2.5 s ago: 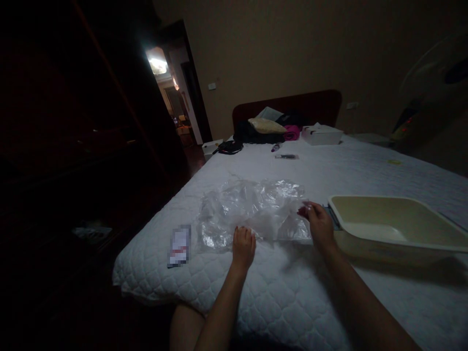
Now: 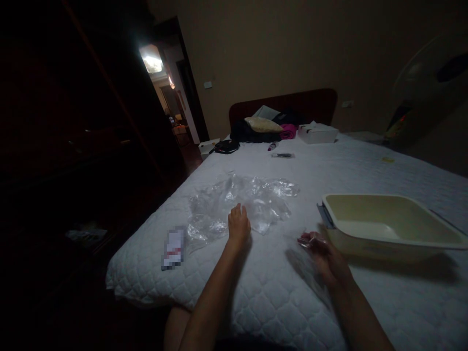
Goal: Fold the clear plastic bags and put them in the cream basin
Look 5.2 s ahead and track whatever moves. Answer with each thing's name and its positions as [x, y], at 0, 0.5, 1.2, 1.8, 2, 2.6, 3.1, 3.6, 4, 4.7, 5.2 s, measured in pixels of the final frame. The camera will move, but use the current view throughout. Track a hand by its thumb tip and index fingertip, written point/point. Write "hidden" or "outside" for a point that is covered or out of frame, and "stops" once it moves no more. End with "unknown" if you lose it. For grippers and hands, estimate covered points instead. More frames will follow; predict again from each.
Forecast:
clear plastic bag: [313, 265] [297, 263] [282, 284] [282, 273] [280, 277] [290, 295] [283, 304] [291, 298] [293, 286] [298, 292] [303, 303]
left hand: [245, 218]/[245, 209] [271, 247]/[280, 246] [279, 265]/[280, 253] unknown
right hand: [316, 238]/[311, 236] [312, 244]/[313, 249] [294, 245]/[288, 252] [294, 250]/[297, 251] [294, 254]/[293, 240] [315, 241]/[310, 237] [294, 266]/[287, 249] [302, 257]/[305, 262] [305, 250]/[307, 251] [306, 254]/[307, 254] [309, 265]/[300, 258]

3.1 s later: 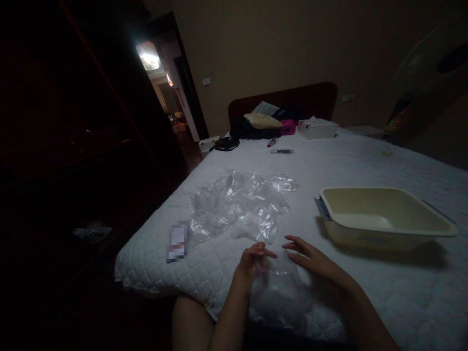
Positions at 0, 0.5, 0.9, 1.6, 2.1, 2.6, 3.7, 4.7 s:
clear plastic bag: [281, 289] [288, 283] [290, 273] [295, 278] [299, 286] [297, 272] [301, 277] [305, 276]
left hand: [262, 253]/[259, 252] [259, 243]/[266, 246] [255, 236]/[267, 236] [266, 242]/[270, 235] [277, 258]/[286, 249] [274, 248]/[277, 238] [266, 238]/[260, 229] [254, 248]/[254, 248]
right hand: [291, 254]/[285, 239] [299, 245]/[301, 250] [302, 240]/[304, 241] [303, 243]/[304, 244] [304, 253]/[297, 247] [320, 244]/[315, 240] [309, 241]/[308, 241] [270, 261]/[265, 254]

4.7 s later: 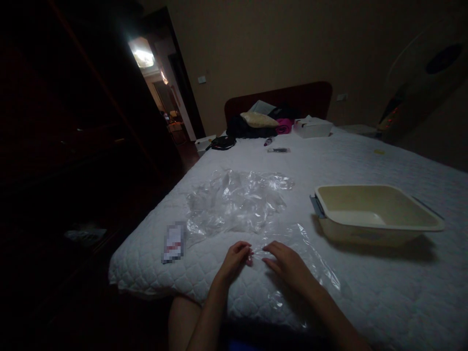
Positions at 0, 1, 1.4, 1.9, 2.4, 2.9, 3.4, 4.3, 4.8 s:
left hand: [250, 247]/[250, 247] [259, 259]/[262, 249] [261, 256]/[264, 247] [263, 256]/[264, 254] unknown
right hand: [266, 259]/[261, 253] [266, 257]/[265, 261] [268, 255]/[268, 259] [267, 256]/[268, 259] [274, 247]/[275, 250] [280, 246]/[281, 247] [277, 246]/[277, 250] [280, 250]/[281, 253] [281, 249]/[278, 253]

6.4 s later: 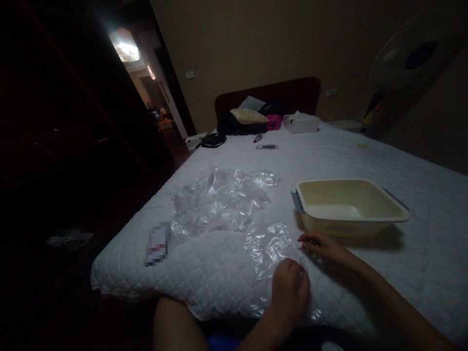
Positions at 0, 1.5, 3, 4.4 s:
left hand: [303, 275]/[306, 276] [287, 268]/[290, 264] [239, 283]/[248, 271] [251, 270]/[255, 269]
right hand: [302, 244]/[299, 243] [297, 262]/[294, 263] [259, 297]/[260, 300] [263, 246]/[262, 247]

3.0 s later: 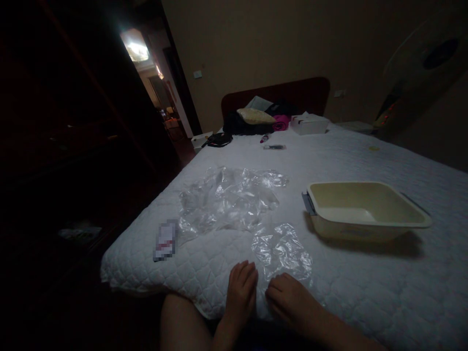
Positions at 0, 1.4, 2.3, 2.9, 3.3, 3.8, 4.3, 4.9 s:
left hand: [249, 283]/[259, 272] [262, 271]/[266, 270] [259, 269]/[262, 267] [260, 268]/[265, 261] [263, 283]/[271, 271] [260, 278]/[269, 263] [262, 278]/[269, 263] [259, 283]/[268, 277]
right hand: [271, 298]/[271, 302] [275, 247]/[273, 248] [272, 249]/[271, 251] [278, 244]/[273, 244] [292, 277]/[283, 275] [279, 337]/[277, 324] [278, 278]/[279, 261] [283, 289]/[279, 290]

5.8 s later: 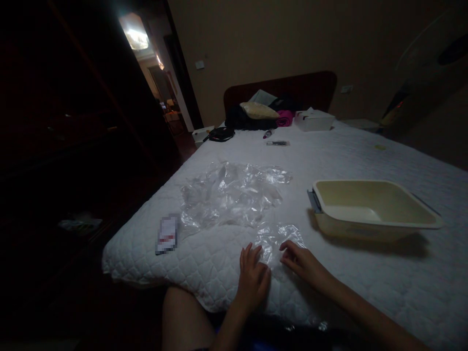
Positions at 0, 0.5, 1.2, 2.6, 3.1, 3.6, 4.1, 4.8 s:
left hand: [265, 271]/[268, 271] [265, 262]/[266, 266] [264, 261]/[265, 257] [266, 273]/[274, 264] [268, 273]/[275, 267] [268, 273]/[275, 268] [268, 273]/[276, 263] [270, 274]/[278, 264]
right hand: [282, 258]/[280, 253] [281, 252]/[282, 252] [283, 253]/[279, 254] [277, 309]/[273, 310] [283, 261]/[278, 260] [282, 248]/[279, 241] [287, 250]/[281, 249] [280, 245]/[278, 244]

